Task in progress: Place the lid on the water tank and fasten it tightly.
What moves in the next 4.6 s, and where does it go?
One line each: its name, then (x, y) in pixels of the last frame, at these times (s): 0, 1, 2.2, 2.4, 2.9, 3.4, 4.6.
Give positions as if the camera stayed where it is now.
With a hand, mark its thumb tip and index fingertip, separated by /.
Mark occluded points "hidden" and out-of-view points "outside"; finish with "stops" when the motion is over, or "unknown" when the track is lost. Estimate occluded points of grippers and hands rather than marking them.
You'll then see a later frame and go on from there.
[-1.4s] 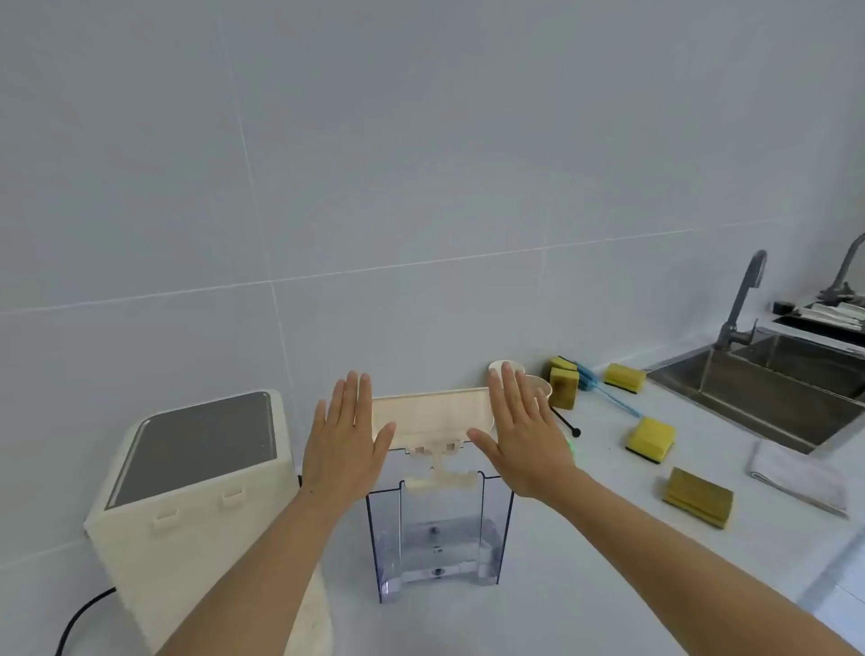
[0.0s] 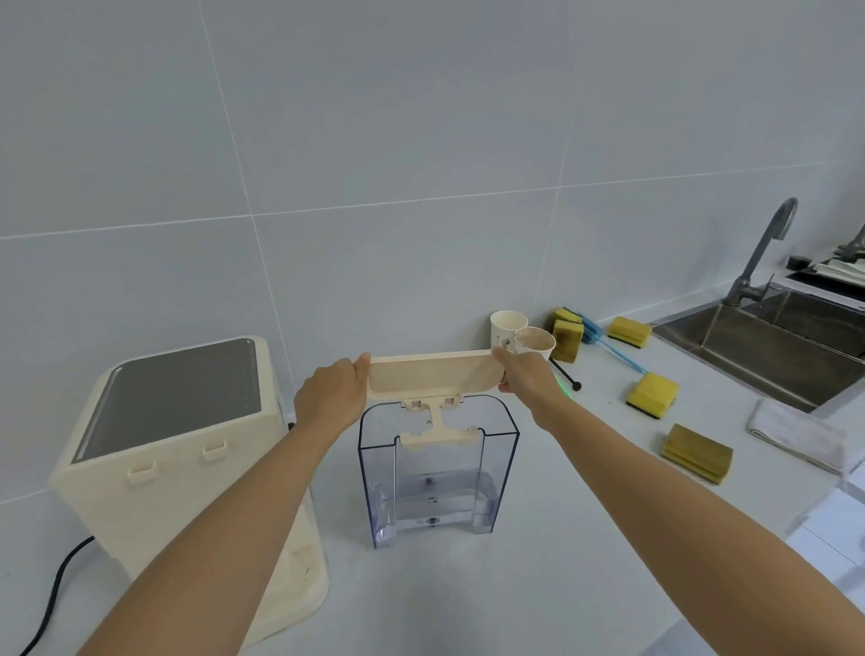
clear plastic water tank: (437, 473) (437, 473) (435, 482) (434, 491) (435, 540) (437, 537) (426, 518)
cream water tank lid: (434, 375) (437, 418) (430, 417) (431, 424) (429, 446) stops
left hand: (359, 349)/(349, 391) (364, 432)/(354, 457) (405, 418)/(343, 442) (406, 410)/(344, 430) (412, 399)/(409, 396) (469, 437)/(410, 417) (439, 484)/(404, 423)
right hand: (495, 348)/(493, 364) (518, 416)/(511, 427) (472, 405)/(479, 411) (470, 422)/(487, 432) (434, 470)/(477, 476) (431, 385)/(430, 370) (430, 398)/(435, 399)

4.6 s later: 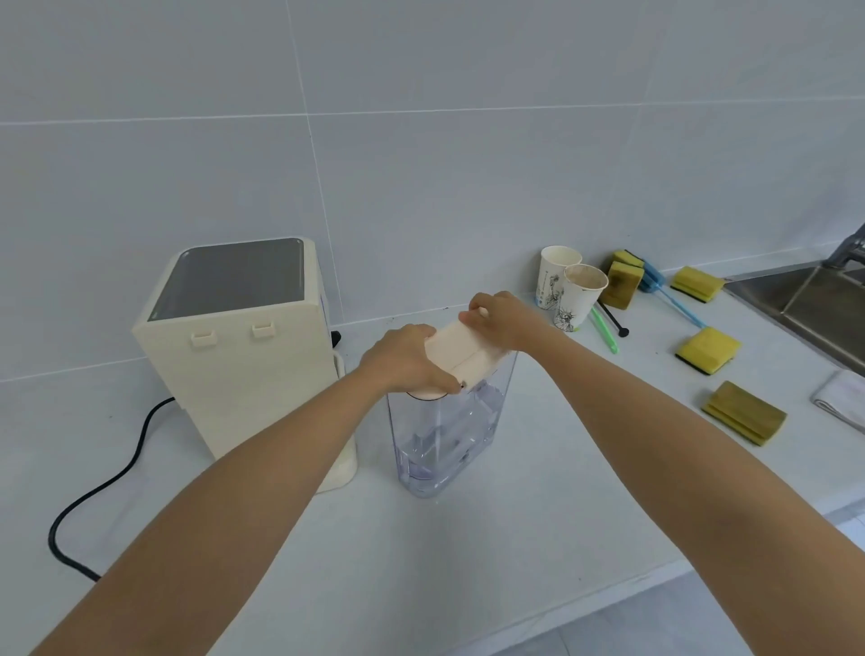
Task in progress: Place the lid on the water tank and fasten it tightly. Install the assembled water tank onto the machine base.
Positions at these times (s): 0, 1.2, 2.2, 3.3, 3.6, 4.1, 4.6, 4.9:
clear plastic water tank: (447, 422) (453, 417) (454, 420) (270, 391) (250, 382) (252, 389) (258, 409) (259, 416)
cream water tank lid: (457, 354) (461, 349) (463, 354) (247, 295) (231, 289) (236, 300) (246, 325) (249, 336)
left hand: (461, 387)/(435, 331) (421, 422)/(389, 357) (422, 434)/(397, 408) (223, 428)/(224, 380) (201, 414)/(199, 371) (202, 421)/(199, 377) (208, 438)/(206, 386) (211, 443)/(204, 392)
right hand: (463, 311)/(469, 315) (496, 390)/(520, 339) (485, 446)/(504, 413) (318, 410)/(335, 381) (294, 403)/(312, 370) (292, 411)/(311, 374) (296, 430)/(317, 384) (300, 434)/(317, 386)

